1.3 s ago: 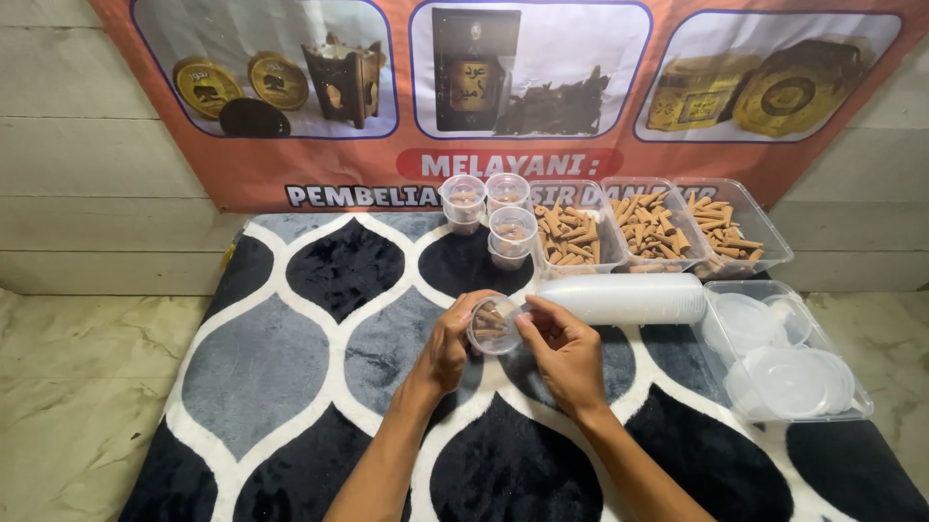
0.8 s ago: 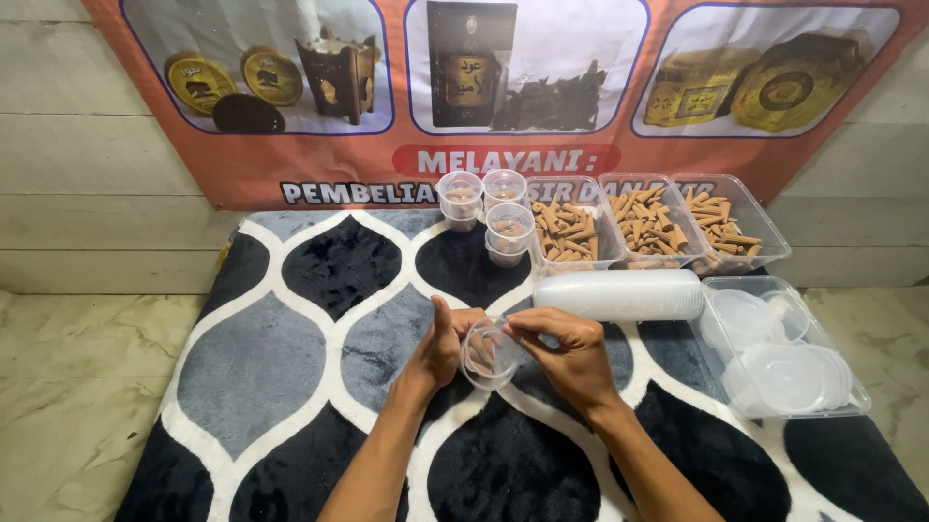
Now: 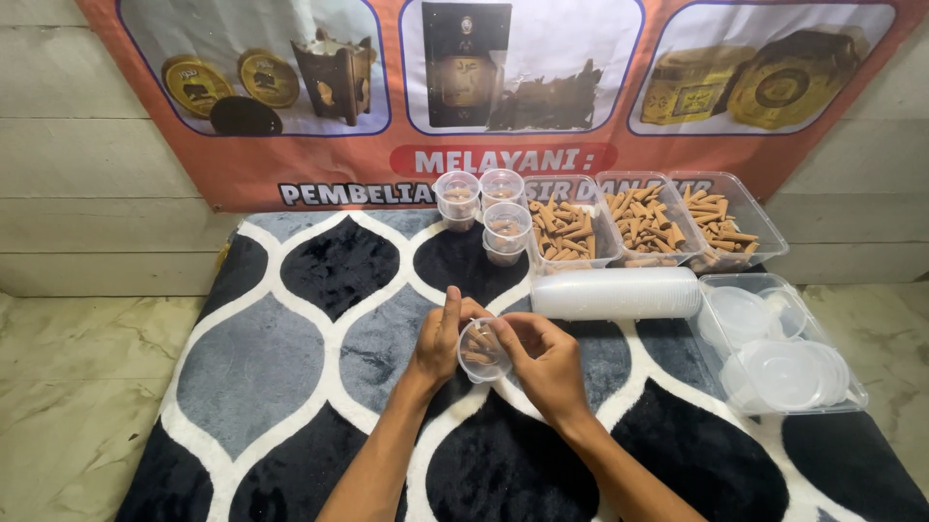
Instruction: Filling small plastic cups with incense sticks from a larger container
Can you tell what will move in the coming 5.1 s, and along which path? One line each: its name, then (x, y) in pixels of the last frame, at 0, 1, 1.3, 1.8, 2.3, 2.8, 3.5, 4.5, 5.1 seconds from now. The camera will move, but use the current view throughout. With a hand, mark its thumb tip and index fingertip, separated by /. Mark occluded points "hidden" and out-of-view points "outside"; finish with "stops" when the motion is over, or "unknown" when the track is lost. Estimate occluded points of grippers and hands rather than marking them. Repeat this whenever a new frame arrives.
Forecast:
small clear plastic cup with incense cones: (483, 352) (489, 336) (489, 327) (491, 323) (506, 306) (507, 311) (489, 342) (488, 336) (491, 332)
clear round plastic lid: (486, 348) (489, 330) (489, 321) (492, 317) (507, 300) (507, 307) (489, 336) (488, 330) (490, 325)
left hand: (451, 286)/(502, 328) (492, 304)/(497, 301) (486, 294)/(491, 298) (479, 285)/(491, 302) (493, 309)/(479, 279) (491, 303)/(494, 283) (491, 307)/(503, 298) (495, 304)/(506, 302) (494, 299)/(507, 299)
right hand: (491, 322)/(494, 322) (486, 316)/(486, 303) (487, 323)/(486, 302) (475, 346)/(477, 328) (490, 322)/(493, 320) (495, 309)/(494, 315) (495, 314)/(481, 325) (502, 316)/(485, 345) (493, 318)/(485, 345)

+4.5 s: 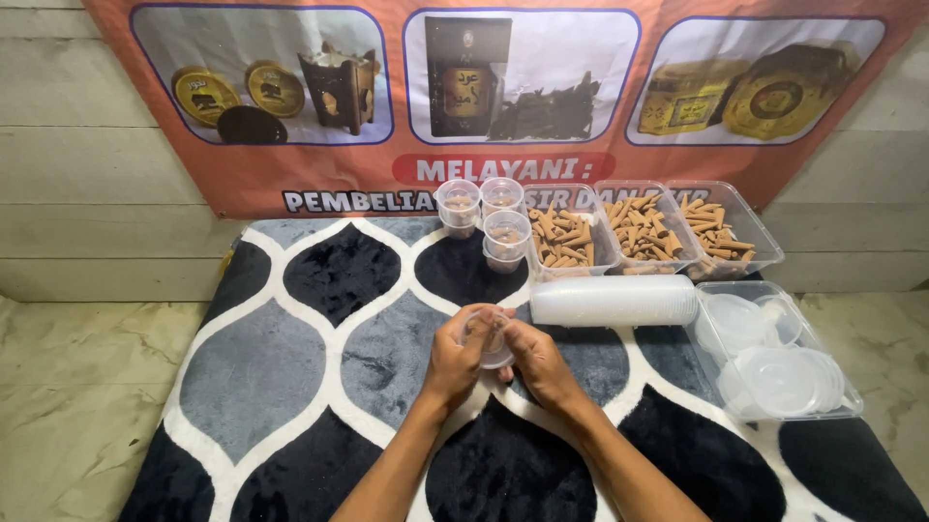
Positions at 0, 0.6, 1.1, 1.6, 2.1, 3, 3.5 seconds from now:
small clear plastic cup with incense cones: (489, 342) (491, 339) (488, 340) (491, 318) (456, 307) (437, 276) (450, 254)
clear round plastic lid: (489, 336) (491, 332) (488, 334) (493, 311) (458, 299) (437, 269) (450, 248)
left hand: (496, 311)/(507, 309) (495, 306)/(508, 306) (493, 299)/(503, 307) (503, 352)/(480, 300) (472, 330)/(410, 281) (479, 324)/(459, 287) (480, 309)/(470, 267)
right hand: (503, 323)/(486, 352) (493, 324)/(486, 352) (494, 328)/(489, 353) (516, 308)/(498, 347) (508, 305)/(493, 327) (496, 316)/(487, 332) (493, 321)/(483, 333)

